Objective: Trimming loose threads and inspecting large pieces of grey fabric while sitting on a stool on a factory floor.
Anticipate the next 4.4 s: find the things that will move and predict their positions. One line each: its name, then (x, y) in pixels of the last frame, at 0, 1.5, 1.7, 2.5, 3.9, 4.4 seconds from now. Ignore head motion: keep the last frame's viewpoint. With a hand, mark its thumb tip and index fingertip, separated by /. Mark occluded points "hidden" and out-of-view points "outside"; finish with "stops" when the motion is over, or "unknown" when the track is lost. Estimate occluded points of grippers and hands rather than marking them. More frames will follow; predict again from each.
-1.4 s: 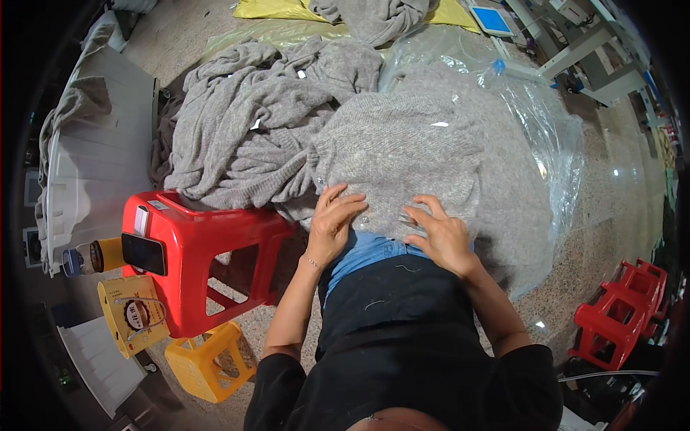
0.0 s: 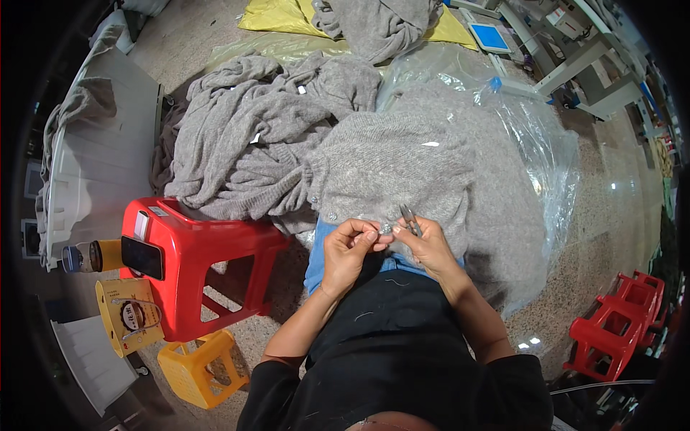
grey knit cardigan: (390, 175) (395, 177) (379, 172) (610, 134) (457, 128) (457, 128)
grey knit cardigan: hidden hidden hidden hidden (293, 146) (316, 70)
small metal thread snips: (410, 219) (352, 223) hidden hidden (485, 203) hidden
left hand: (377, 233)/(376, 233) (315, 199)/(305, 175) (293, 209)/(289, 185) (543, 33)/(558, 30) (294, 131)/(295, 122) (327, 13)/outside
right hand: (392, 229)/(391, 231) (355, 234)/(355, 201) (365, 216)/(352, 196) unknown

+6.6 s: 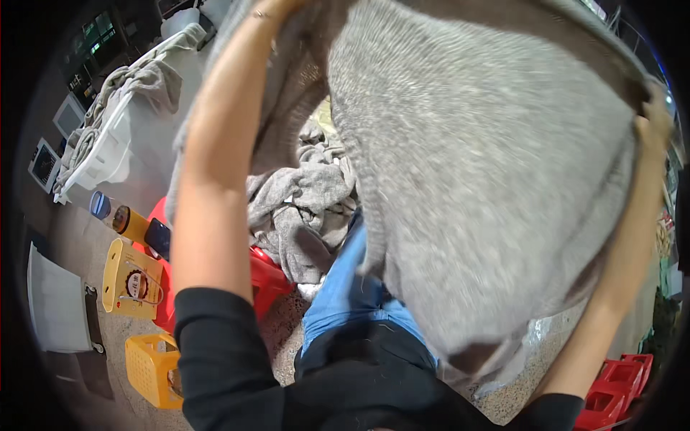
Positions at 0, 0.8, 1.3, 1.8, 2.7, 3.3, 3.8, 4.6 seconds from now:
grey knit cardigan: (474, 162) (388, 246) (385, 250) (385, 251) (385, 247) stops
small metal thread snips: hidden hidden hidden (375, 294) (340, 277) (340, 279) (381, 263) (383, 265)
left hand: outside (332, 265)/(330, 266) (323, 238)/(328, 245) (322, 260)/(322, 253) (331, 278)/(331, 277) (329, 279)/(329, 279) (305, 267)/(301, 263) (344, 274)/(345, 270)

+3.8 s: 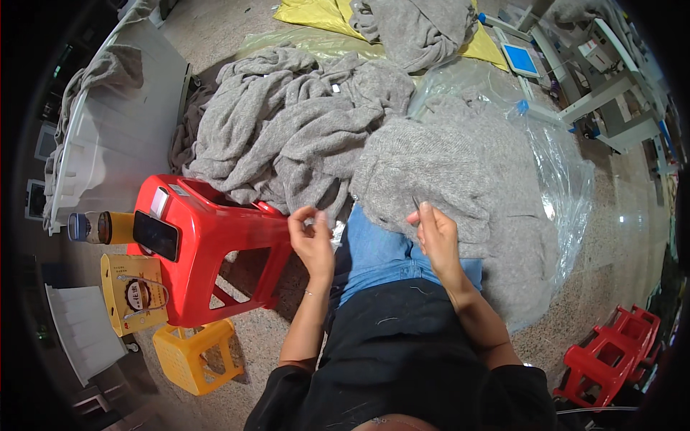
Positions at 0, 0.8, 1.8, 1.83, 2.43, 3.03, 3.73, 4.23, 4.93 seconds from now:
grey knit cardigan: (420, 181) (422, 183) (428, 186) (428, 186) (430, 186) (430, 186) (430, 186) stops
small metal thread snips: (417, 207) (418, 206) (425, 203) (423, 202) (411, 244) (411, 242) (456, 237) (460, 226) (468, 229)
left hand: (325, 216)/(320, 211) (373, 219)/(373, 215) (401, 248)/(401, 247) (402, 249)/(403, 248) (406, 248)/(405, 246) (405, 251)/(406, 248) (393, 209)/(395, 211) (426, 230)/(433, 220) (437, 249)/(437, 239)
right hand: (420, 206)/(410, 222) (406, 206)/(407, 214) (411, 203)/(410, 209) (410, 204)/(409, 209) (421, 247)/(421, 263) (420, 246)/(425, 259) (441, 243)/(441, 236) (443, 238)/(449, 233) (451, 233)/(448, 245)

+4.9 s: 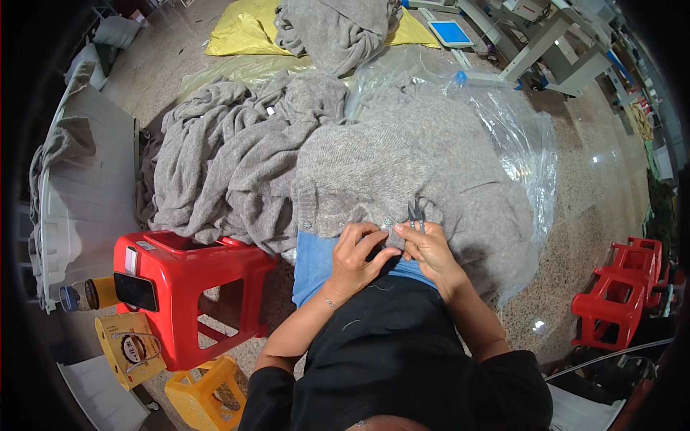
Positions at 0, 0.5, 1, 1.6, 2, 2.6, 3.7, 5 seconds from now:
grey knit cardigan: (367, 183) (366, 186) (364, 179) (367, 185) (367, 190) (387, 178) (533, 152) (422, 124)
small metal thread snips: (416, 217) (408, 225) (383, 229) (376, 232) (428, 222) hidden hidden (446, 189)
left hand: (389, 244)/(384, 236) (379, 242)/(380, 242) (362, 229)/(360, 228) (366, 239)/(363, 239) (293, 228)/(301, 236) (301, 200)/(300, 193) (403, 48)/(431, 43) (268, 219)/(266, 220)
right hand: (399, 226)/(400, 238) (390, 233)/(390, 240) (395, 224)/(386, 247) (381, 232)/(380, 254) (411, 224)/(412, 234) (351, 200)/(343, 182) (584, 292)/(588, 280) (432, 189)/(429, 195)

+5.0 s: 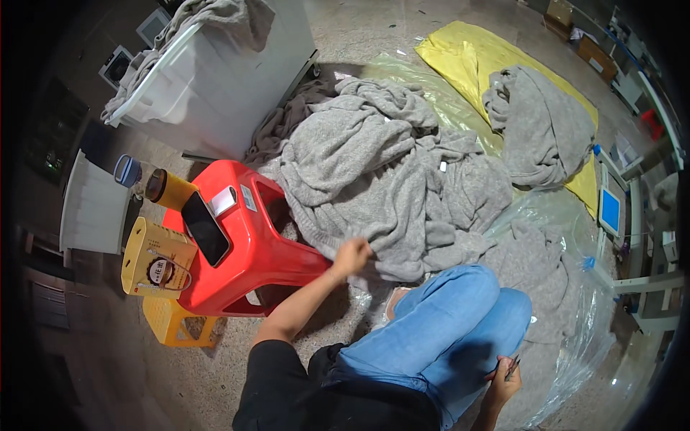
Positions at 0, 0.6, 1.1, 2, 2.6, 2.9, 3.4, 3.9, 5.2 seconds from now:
grey knit cardigan: (372, 215) (384, 226) (420, 309) (348, 172) (471, 315) (465, 305) (467, 304) (469, 318) (467, 318)
small metal thread snips: (512, 367) (509, 364) hidden hidden hidden hidden (465, 376) (396, 328) (383, 326)
left hand: (368, 254)/(366, 253) (441, 255)/(436, 255) outside (426, 124)/(442, 110) (400, 286)/(413, 280) (376, 281)/(387, 286) (392, 276)/(391, 273) (372, 298)/(372, 298) (368, 313)/(370, 315)
right hand: (505, 360)/(499, 359) (502, 354)/(498, 351) (521, 358)/(497, 349) (490, 317)/(500, 301) (482, 364)/(527, 336) (496, 366)/(511, 356) (462, 366)/(467, 359) (408, 330)/(388, 343) (392, 330)/(380, 343)

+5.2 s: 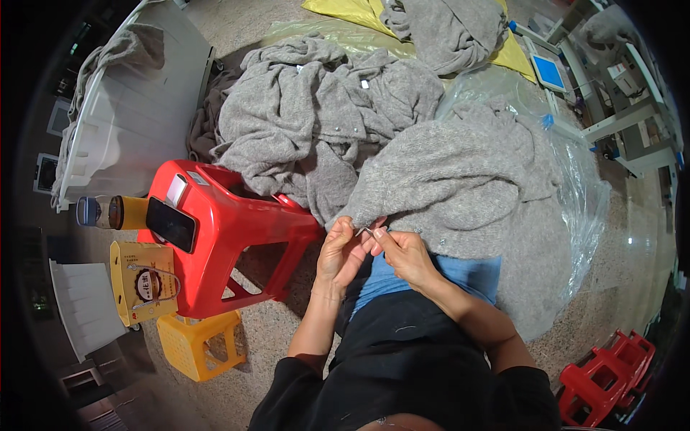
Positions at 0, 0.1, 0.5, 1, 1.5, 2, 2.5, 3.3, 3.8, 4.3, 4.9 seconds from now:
small metal thread snips: (369, 231) (368, 231) (370, 228) (367, 230) (373, 226) (389, 211) (378, 233) (366, 201) (371, 193) (367, 210) (362, 233)
left hand: (347, 223)/(350, 226) (347, 224)/(351, 227) (350, 226)/(354, 228) (350, 227)/(353, 225) (351, 226)/(353, 229) (363, 241)/(370, 242) (351, 231)/(351, 232) (357, 237)/(357, 239) (354, 238)/(355, 237) (352, 231)/(351, 232) (355, 236)/(352, 238)
right hand: (378, 229)/(375, 251) (377, 230)/(374, 251) (379, 226)/(375, 249) (376, 230)/(373, 251) (383, 227)/(376, 251) (397, 212)/(386, 232) (388, 229)/(382, 252) (364, 216)/(368, 211) (366, 211)/(376, 214) (398, 191)/(391, 197) (372, 232)/(379, 254)

